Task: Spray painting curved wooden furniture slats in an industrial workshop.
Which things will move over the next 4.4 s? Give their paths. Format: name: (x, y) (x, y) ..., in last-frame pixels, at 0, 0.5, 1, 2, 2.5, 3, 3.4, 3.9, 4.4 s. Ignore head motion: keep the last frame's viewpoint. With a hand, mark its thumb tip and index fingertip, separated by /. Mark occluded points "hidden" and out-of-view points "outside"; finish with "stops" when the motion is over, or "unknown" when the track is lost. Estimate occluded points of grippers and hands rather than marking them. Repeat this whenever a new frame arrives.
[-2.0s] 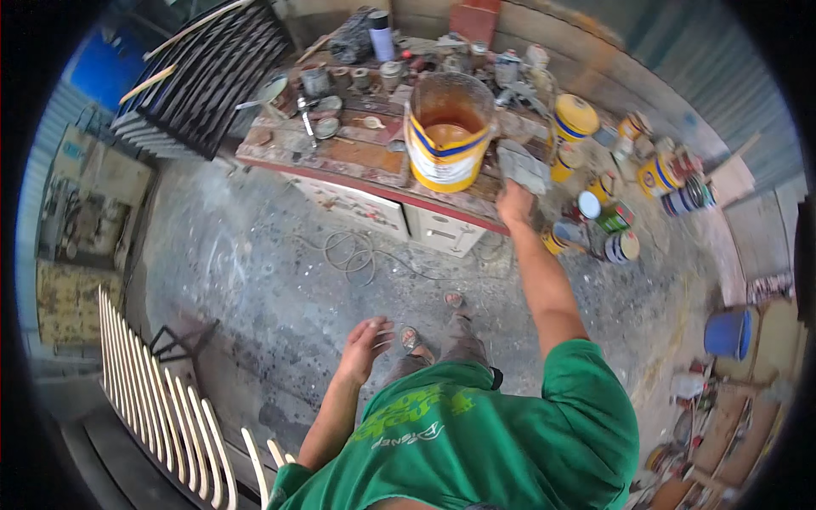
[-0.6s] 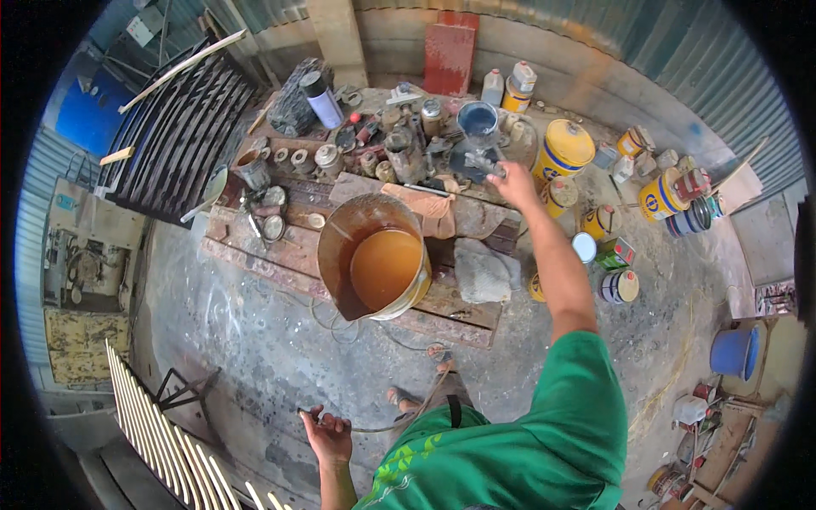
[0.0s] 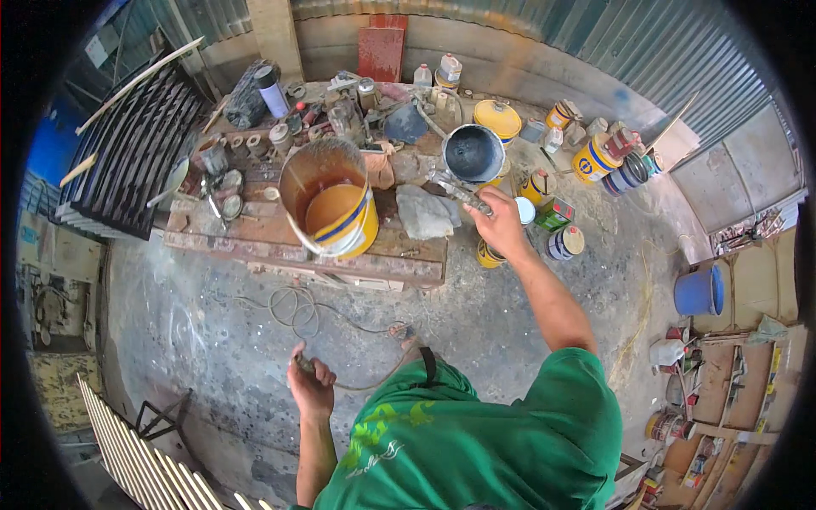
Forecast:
metal spray gun with paint cup: (467, 172) (194, 453) outside outside hidden hidden hidden hidden hidden
thin air hose: (357, 388) (330, 450) outside outside outside outside outside stops
left hand: (288, 360)/(305, 349) (302, 403)/(311, 386) (265, 506)/(272, 491) outside outside (346, 481)/(350, 475) (310, 493)/(313, 482) (300, 480)/(299, 465) (306, 482)/(309, 468)
right hand: (468, 209)/(478, 200) (261, 386)/(253, 370) outside outside outside unknown

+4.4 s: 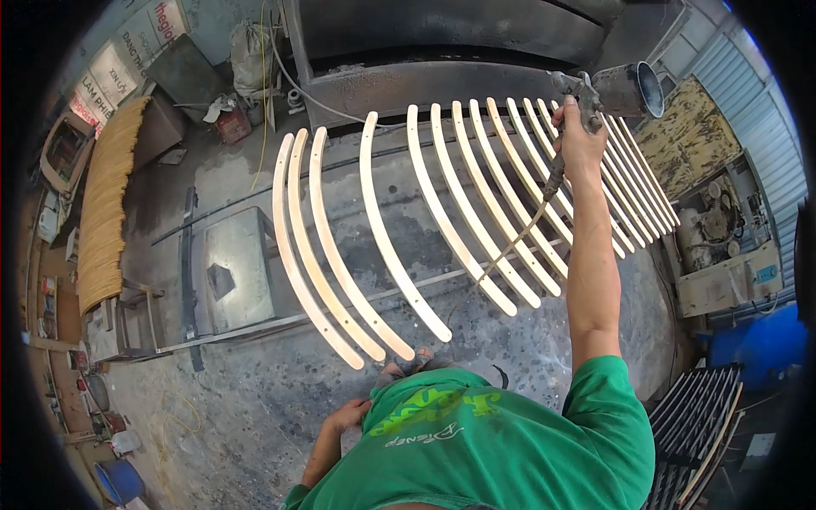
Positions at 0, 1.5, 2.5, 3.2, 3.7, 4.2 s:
metal spray gun with paint cup: (597, 96) (563, 48) (562, 31) (544, 20) (519, 98) (520, 105)
thin air hose: (516, 242) (545, 206) (521, 194) (544, 220) (506, 222) (521, 235)
left hand: (370, 400)/(374, 411) (390, 393)/(400, 402) (375, 393)/(383, 401) (372, 388)/(381, 396) (368, 391)/(377, 400) (384, 381)/(391, 389)
right hand: (569, 98)/(563, 111) (543, 61)/(543, 69) (548, 29)/(545, 35) (527, 45)/(533, 44) (493, 122)/(503, 107) (506, 136)/(502, 135)

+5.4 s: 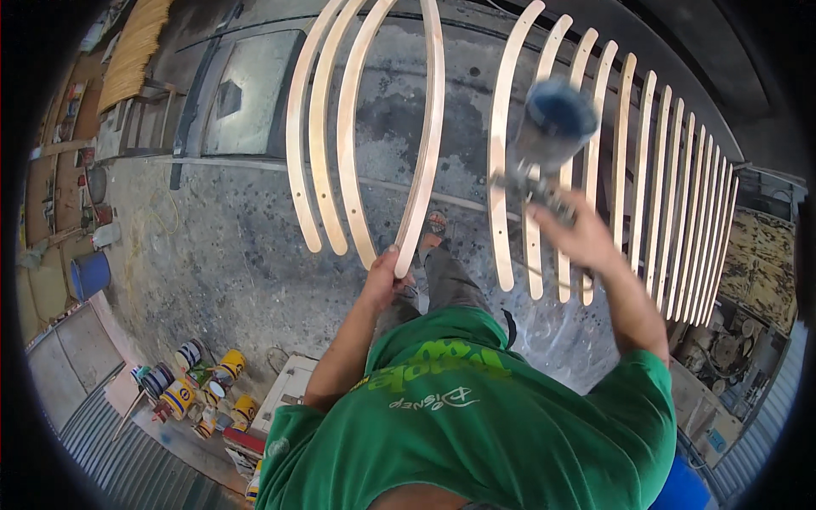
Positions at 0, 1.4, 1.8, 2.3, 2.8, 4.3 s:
metal spray gun with paint cup: (546, 153) (490, 209) (458, 271) (514, 153) outside (524, 197)
thin air hose: (556, 282) hidden hidden (546, 283) (505, 102) hidden
curved wooden slat: (431, 134) (414, 175) (411, 164) (435, 120) (441, 96) (451, 108)
left hand: (392, 247)/(405, 258) (370, 256)/(380, 250) (420, 213)/(404, 194) (403, 207)/(409, 212) (388, 221)/(393, 231) (462, 241)/(434, 213)
right hand: (527, 213)/(530, 192) (480, 262)/(483, 246) (448, 318)/(455, 299) (502, 201)/(507, 191) outside (505, 235)/(502, 231)

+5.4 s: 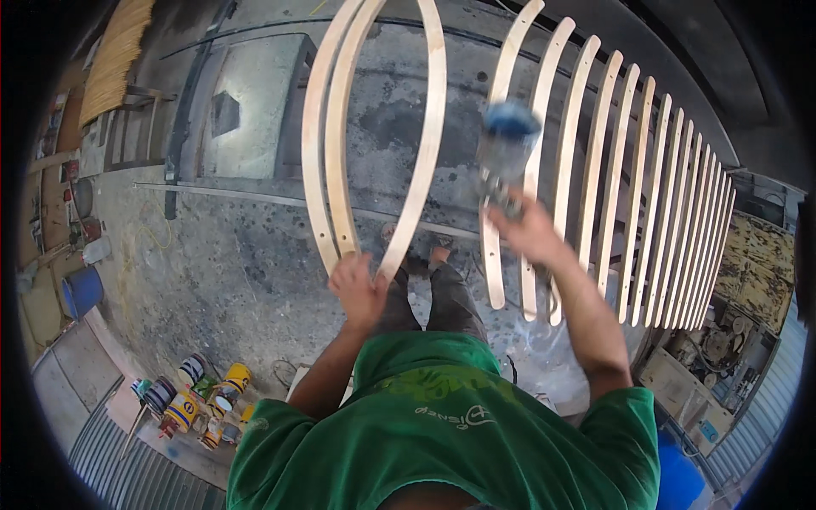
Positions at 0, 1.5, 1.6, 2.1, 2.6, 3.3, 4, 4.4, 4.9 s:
metal spray gun with paint cup: (505, 159) (475, 261) (512, 206) (644, 50) (682, 60) (553, 207) (679, 89) (676, 63) (614, 203)
thin air hose: (548, 306) hidden (529, 340) (579, 237) (579, 224) (568, 340) (586, 237) (596, 234) (541, 331)
curved wooden slat: (431, 134) (399, 179) (392, 171) (427, 154) (364, 139) (361, 155) (385, 104) (391, 125) (408, 130)
left hand: (381, 274)/(367, 256) (420, 176)/(416, 164) (408, 192)/(408, 176) (362, 328)/(354, 289) (338, 279)/(353, 242) (390, 96)/(423, 100) (329, 207)/(368, 222) (347, 211)/(360, 214) (401, 155)/(409, 155)
right hand: (484, 211)/(495, 198) (459, 310)/(463, 288) (486, 267)/(485, 246) (620, 49)/(613, 56) (650, 54)/(640, 55) (538, 278)/(529, 255) (657, 92)/(643, 89) (654, 61)/(647, 66) (577, 234)/(576, 224)

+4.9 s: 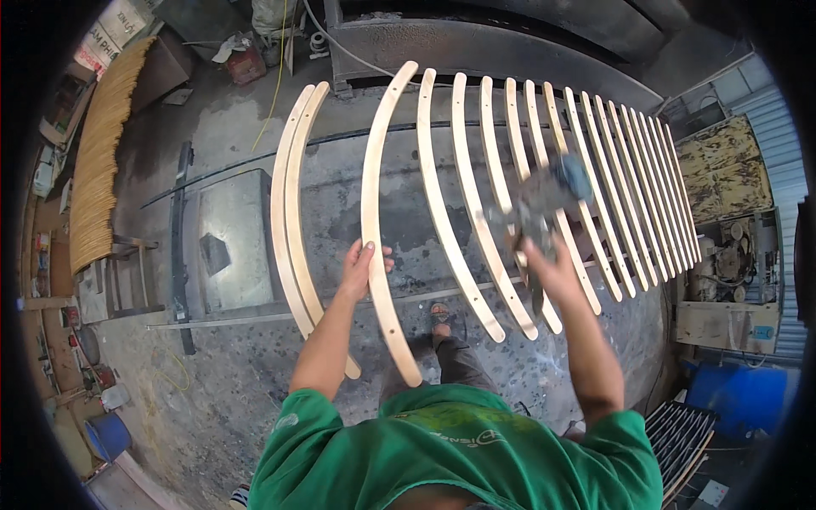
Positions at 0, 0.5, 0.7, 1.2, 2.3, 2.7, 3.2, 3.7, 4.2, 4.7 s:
metal spray gun with paint cup: (542, 204) (553, 353) (551, 359) (541, 359) (341, 314) (369, 260) (330, 119) (338, 113) (310, 52) (260, 184)
thin air hose: (536, 332) (518, 420) (515, 427) (509, 432) (444, 399) (420, 384) (372, 244) (385, 234) (339, 212) (354, 290)
curved wooden slat: (371, 223) (387, 224) (393, 227) (403, 224) (419, 214) stops
curved wooden slat: (279, 229) (279, 229) (279, 229) (279, 229) (279, 229) (279, 229) (279, 229) (266, 222) (252, 222) (231, 247)
left hand: (372, 245)/(378, 242) (392, 238)/(397, 237) (396, 238)/(402, 237) (407, 238)/(413, 237) (328, 374)/(342, 363) (341, 347)/(320, 335) (307, 244)/(283, 230) (299, 245)/(281, 243) (277, 264)/(274, 255) (219, 213)/(228, 203)
right hand: (523, 242)/(522, 236) (536, 382)/(533, 374) (532, 387)/(529, 381) (522, 387)/(521, 385) (357, 352)/(359, 335) (359, 303)/(367, 300) (315, 136)/(320, 141) (325, 132)/(335, 135) (301, 64)/(307, 66) (257, 225)/(270, 202)

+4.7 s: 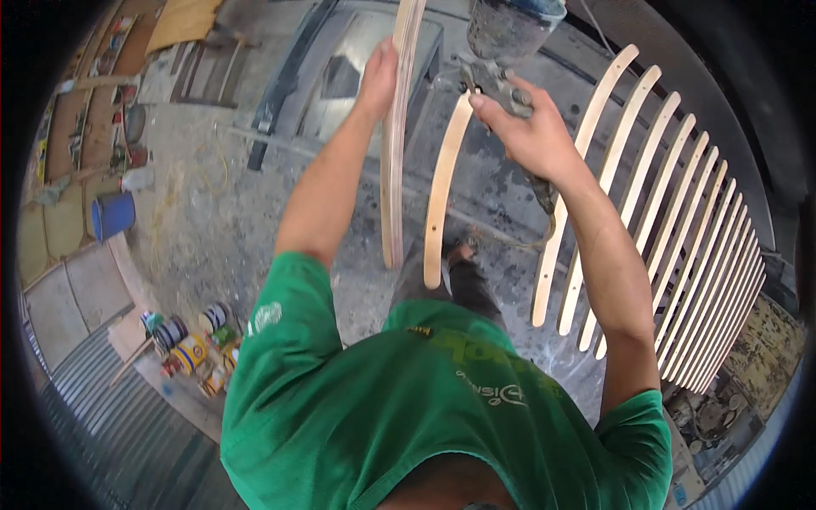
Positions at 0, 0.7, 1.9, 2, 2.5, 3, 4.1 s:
metal spray gun with paint cup: (500, 61) (511, 214) (562, 2) (528, 67) (485, 241) (570, 283) (600, 353)
thin air hose: (535, 242) hidden (572, 270) hidden hidden hidden (528, 401)
curved wooden slat: (398, 96) (378, 89) (365, 92) (367, 92) (373, 101) (434, 85) (529, 144)
left hand: (388, 48)/(399, 43) (342, 36)/(389, 50) (353, 89)/(389, 91) (354, 55)/(394, 61) outside (430, 31)/(423, 23) (519, 164)/(520, 127)
right hand: (475, 102)/(490, 84) (489, 277)/(502, 243) (527, 62)/(536, 65) (485, 149)/(516, 109) (457, 297)/(468, 283) (531, 319)/(536, 304) (571, 361)/(569, 349)

